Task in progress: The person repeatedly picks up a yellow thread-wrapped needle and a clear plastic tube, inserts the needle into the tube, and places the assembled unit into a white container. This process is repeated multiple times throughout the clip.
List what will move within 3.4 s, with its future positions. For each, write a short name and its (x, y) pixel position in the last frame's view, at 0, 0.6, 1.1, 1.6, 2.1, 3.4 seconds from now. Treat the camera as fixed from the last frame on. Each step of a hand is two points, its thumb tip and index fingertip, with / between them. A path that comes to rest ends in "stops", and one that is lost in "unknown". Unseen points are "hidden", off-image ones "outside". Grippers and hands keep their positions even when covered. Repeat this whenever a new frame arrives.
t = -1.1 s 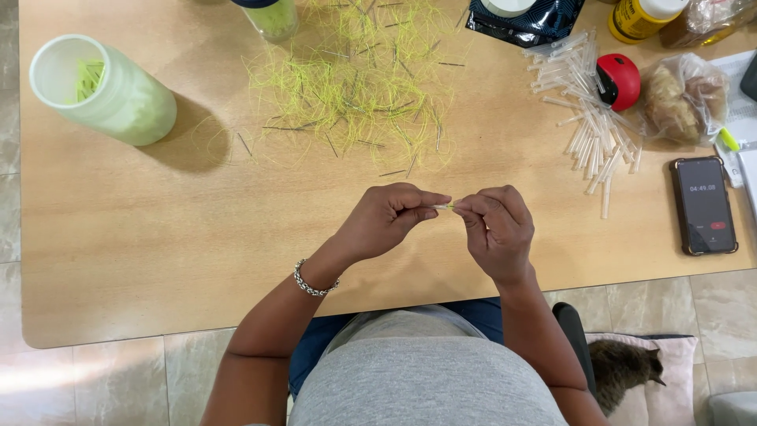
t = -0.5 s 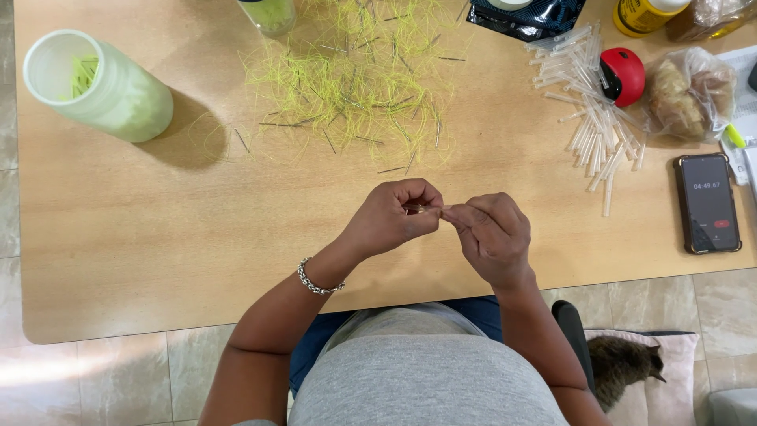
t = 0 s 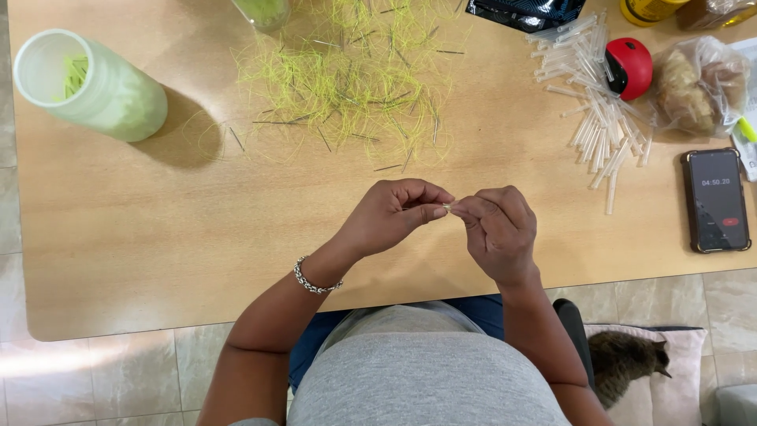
clear plastic tube: (440, 207) (435, 208) (440, 207) (449, 220) (445, 221) (457, 202)
yellow thread-wrapped needle: (450, 207) (453, 208) (456, 208) (456, 223) (452, 223) (460, 201)
left hand: (443, 210)/(450, 203) (446, 211)/(452, 196) (442, 212)/(449, 202) (444, 225)/(447, 225) (446, 222)/(448, 222) (451, 208)/(469, 196)
right hand: (458, 200)/(457, 202) (450, 214)/(451, 209) (467, 210)/(467, 198) (447, 231)/(449, 210) (454, 227)/(458, 217) (465, 201)/(469, 192)

